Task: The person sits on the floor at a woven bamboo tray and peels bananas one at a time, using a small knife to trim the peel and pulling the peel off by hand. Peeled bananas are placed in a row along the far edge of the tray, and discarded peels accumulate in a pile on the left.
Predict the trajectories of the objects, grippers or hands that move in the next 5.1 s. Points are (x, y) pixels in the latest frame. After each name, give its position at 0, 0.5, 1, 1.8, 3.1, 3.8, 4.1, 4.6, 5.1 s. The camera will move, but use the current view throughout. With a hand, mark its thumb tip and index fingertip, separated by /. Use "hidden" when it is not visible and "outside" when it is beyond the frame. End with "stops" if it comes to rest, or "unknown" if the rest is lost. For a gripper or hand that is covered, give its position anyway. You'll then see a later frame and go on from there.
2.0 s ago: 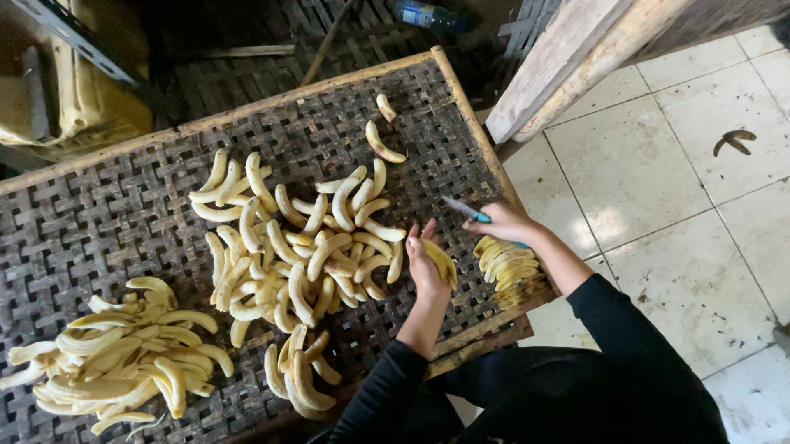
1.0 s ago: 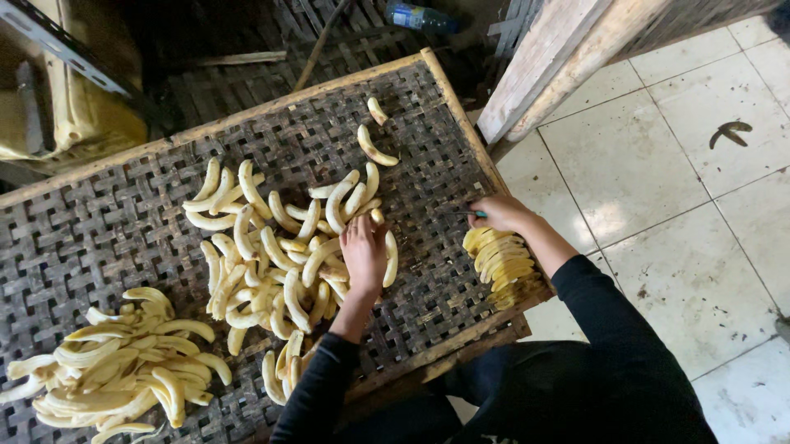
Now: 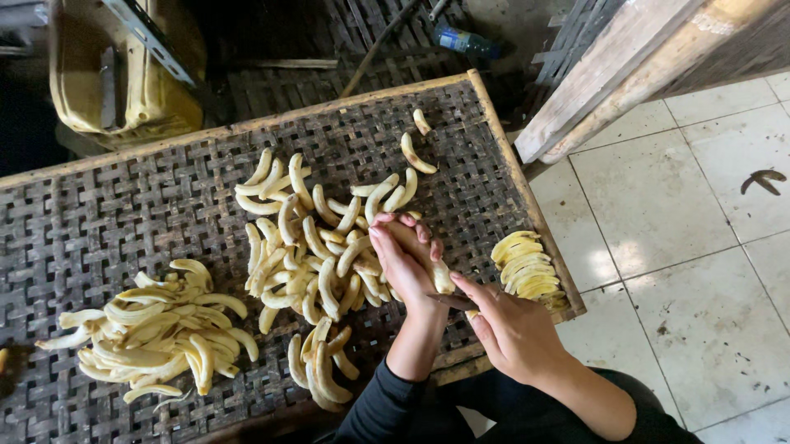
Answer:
small knife with teal handle: (462, 302) hidden hidden hidden (461, 235) (503, 210) (502, 207) (520, 204) (496, 285)
peeled banana: (425, 257) (440, 270) (459, 282) (444, 251) (443, 253) (497, 218) (498, 223) (502, 218) (502, 218)
peeled banana: (425, 259) (425, 259) (425, 259) (425, 259) (425, 259) (425, 259) (425, 259) (441, 250) (444, 258)
left hand: (374, 230)/(389, 220) (397, 239)/(413, 234) (432, 245)/(449, 244) (428, 222)/(457, 210) (405, 232)/(404, 221) (487, 243)/(483, 232) (447, 242)/(432, 233) (442, 261)/(427, 248) (433, 238)/(423, 224)
right hand: (474, 316)/(457, 271) (474, 303)/(458, 261) (467, 268)/(461, 238) (492, 226)/(488, 195) (441, 247)/(450, 252) (484, 215)/(482, 211) (486, 220)/(489, 214) (506, 209)/(504, 204) (484, 294)/(474, 264)

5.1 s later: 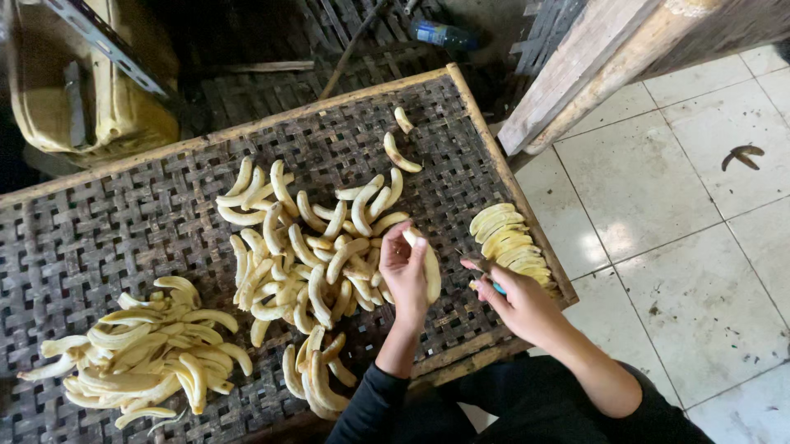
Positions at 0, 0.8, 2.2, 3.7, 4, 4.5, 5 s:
small knife with teal handle: (489, 280) (458, 301) hidden (493, 184) (440, 210) (478, 178) (484, 183)
peeled banana: (430, 265) (405, 257) (438, 263) (408, 256) (429, 226) (472, 194) (476, 202)
peeled banana: (362, 205) (362, 205) (362, 205) (362, 205) (362, 205) (362, 205) (399, 219)
left hand: (422, 237)/(412, 224) (371, 238)/(383, 226) (437, 222)/(459, 212) (390, 238)/(401, 229) (397, 212)/(394, 204) (398, 241)/(394, 219) (409, 229)/(399, 216)
right hand: (477, 290)/(466, 260) (468, 312)/(453, 277) (457, 260)/(437, 245) (472, 207)/(474, 193) (418, 228)/(419, 222) (464, 188)/(462, 185) (470, 196)/(468, 190)

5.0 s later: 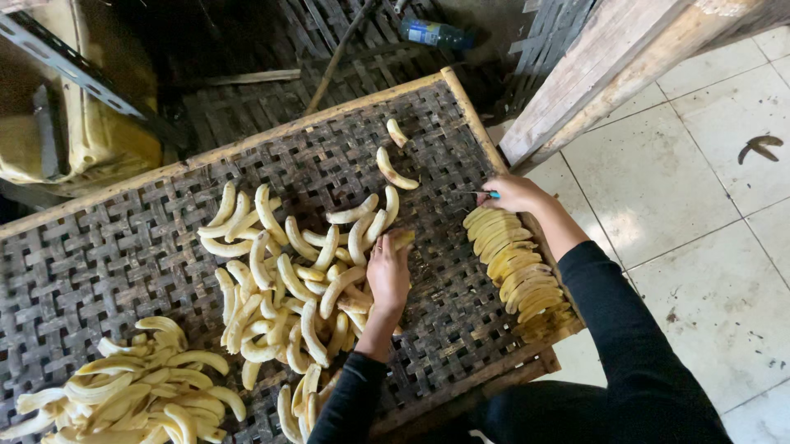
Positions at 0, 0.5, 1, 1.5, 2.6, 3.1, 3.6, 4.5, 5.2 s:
small knife with teal handle: (486, 194) (447, 251) (420, 278) hidden hidden (474, 209) (484, 184) (485, 169) (452, 205)
peeled banana: (397, 241) (385, 244) (378, 248) (396, 255) (419, 265) (413, 272) (398, 271) (475, 183) (484, 189)
peeled banana: (359, 237) (359, 237) (359, 237) (359, 237) (359, 237) (359, 237) (359, 237) (366, 226) (381, 227)
left hand: (409, 245)/(397, 232) (342, 234)/(364, 220) (343, 244)/(353, 228) (361, 244)/(374, 232) (389, 240)/(422, 219) (416, 260)/(410, 270) (378, 254)/(391, 243) (393, 237)/(369, 217) (355, 237)/(356, 218)
right hand: (473, 208)/(470, 201) (442, 260)/(429, 230) (436, 284)/(412, 251) (442, 274)/(412, 242) (448, 242)/(429, 208) (458, 218)/(454, 212) (470, 199)/(469, 193) (467, 175)/(469, 172) (440, 217)/(434, 205)

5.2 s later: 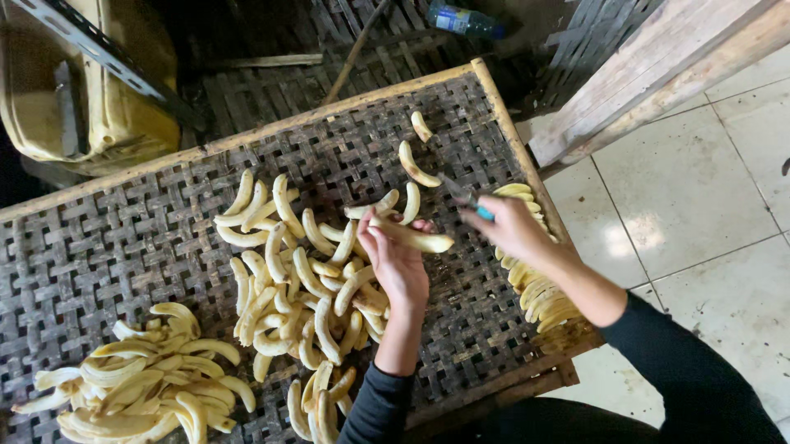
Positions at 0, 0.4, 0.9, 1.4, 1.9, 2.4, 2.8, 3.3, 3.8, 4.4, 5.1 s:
small knife with teal handle: (474, 205) (429, 289) (424, 291) (444, 268) (459, 249) (472, 233) (490, 167) (479, 173) (468, 159) (463, 168) (464, 227)
peeled banana: (412, 237) (395, 264) (402, 278) (433, 291) (427, 269) (426, 263) (424, 274) (427, 243) (460, 160) (471, 191) (493, 171)
left hand: (372, 233)/(374, 213) (326, 245)/(352, 235) (340, 250)/(360, 248) (391, 257)/(409, 252) (407, 222)/(433, 200) (417, 229)/(431, 224) (396, 244)/(415, 239) (397, 222)/(402, 213) (418, 150)/(394, 148) (403, 162)/(383, 144) (363, 173)/(362, 156)
right hand: (461, 216)/(455, 203) (443, 293)/(419, 261) (437, 296)/(415, 266) (437, 278)/(418, 246) (448, 240)/(437, 199) (458, 242)/(447, 232) (480, 176)/(478, 175) (463, 185)/(460, 187) (466, 173)/(465, 155) (460, 188)/(462, 177) (474, 236)/(465, 201)

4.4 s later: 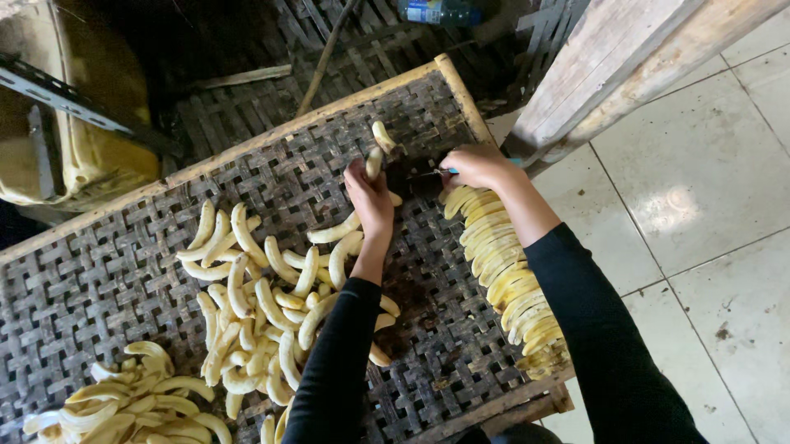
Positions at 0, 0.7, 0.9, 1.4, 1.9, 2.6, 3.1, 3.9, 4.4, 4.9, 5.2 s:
small knife with teal handle: (447, 170) (435, 243) (428, 257) (418, 253) (423, 262) (439, 241) (445, 205) (458, 158) (471, 145) (415, 251) (414, 262)
peeled banana with brown bruise: (377, 169) (362, 207) (368, 214) (369, 220) (401, 228) (414, 242) (420, 247) (414, 258) (412, 246) (378, 236) (378, 241)
left hand: (382, 170)/(358, 154) (322, 195)/(320, 177) (318, 204)/(324, 189) (325, 199)/(334, 186) (380, 193)/(392, 187) (393, 207)/(403, 202) (415, 215)/(437, 200) (406, 220)/(441, 209) (394, 212)/(416, 192) (355, 217)/(359, 198) (343, 231)/(356, 207)
right hand: (445, 192)/(447, 180) (446, 252)/(434, 215) (444, 263)/(423, 228) (436, 258)/(418, 230) (431, 265)/(414, 237) (444, 248)/(423, 215) (452, 210)/(445, 180) (465, 169)/(471, 161) (465, 150)/(472, 149) (411, 263)/(432, 255) (412, 276)/(413, 251)

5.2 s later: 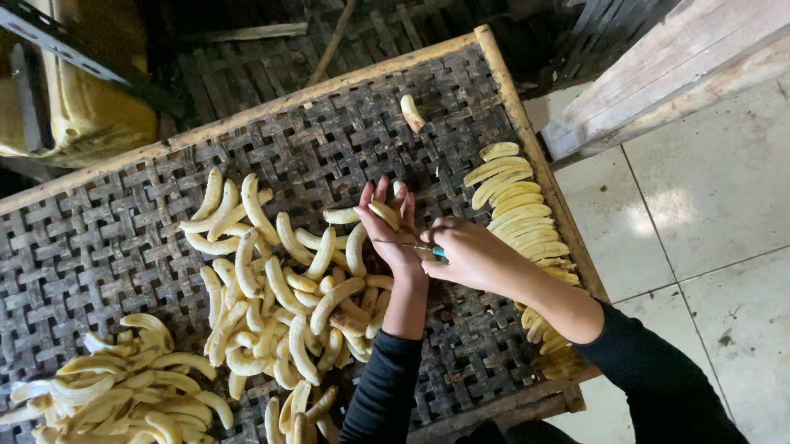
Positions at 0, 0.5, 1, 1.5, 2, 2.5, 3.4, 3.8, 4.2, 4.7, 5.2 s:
small knife with teal handle: (430, 249) (491, 139) (453, 157) (438, 205) (500, 129) (503, 124) (476, 178) (430, 223) (456, 190) (496, 197) (516, 188)
peeled banana with brown bruise: (395, 226) (403, 243) (397, 242) (398, 214) (447, 163) (472, 151) (476, 142) stops
short peeled banana piece: (411, 112) (411, 112) (411, 112) (411, 112) (411, 112) (411, 112) (387, 117) (134, 255) (49, 335) stops
peeled banana: (399, 192) (399, 192) (399, 192) (399, 192) (399, 192) (399, 192) (399, 192) (399, 192) (399, 200) (436, 206) (470, 209)
left hand: (355, 211)/(369, 186) (364, 216)/(381, 198) (359, 211)/(372, 195) (353, 201)/(379, 182) (427, 162)/(424, 164) (449, 160)/(445, 154) (389, 115)/(386, 99) (152, 230)/(141, 218) (405, 210)/(375, 177) (377, 191)/(371, 171) (471, 233)/(449, 214)
right hand: (426, 264)/(429, 238) (485, 157)/(491, 145) (461, 163)/(458, 162) (421, 229)/(437, 226) (478, 141)/(476, 142) (508, 129)/(502, 124) (458, 173)/(460, 162) (421, 228)/(425, 204) (446, 196)/(453, 169) (478, 200)/(468, 177) (500, 185)/(496, 174)

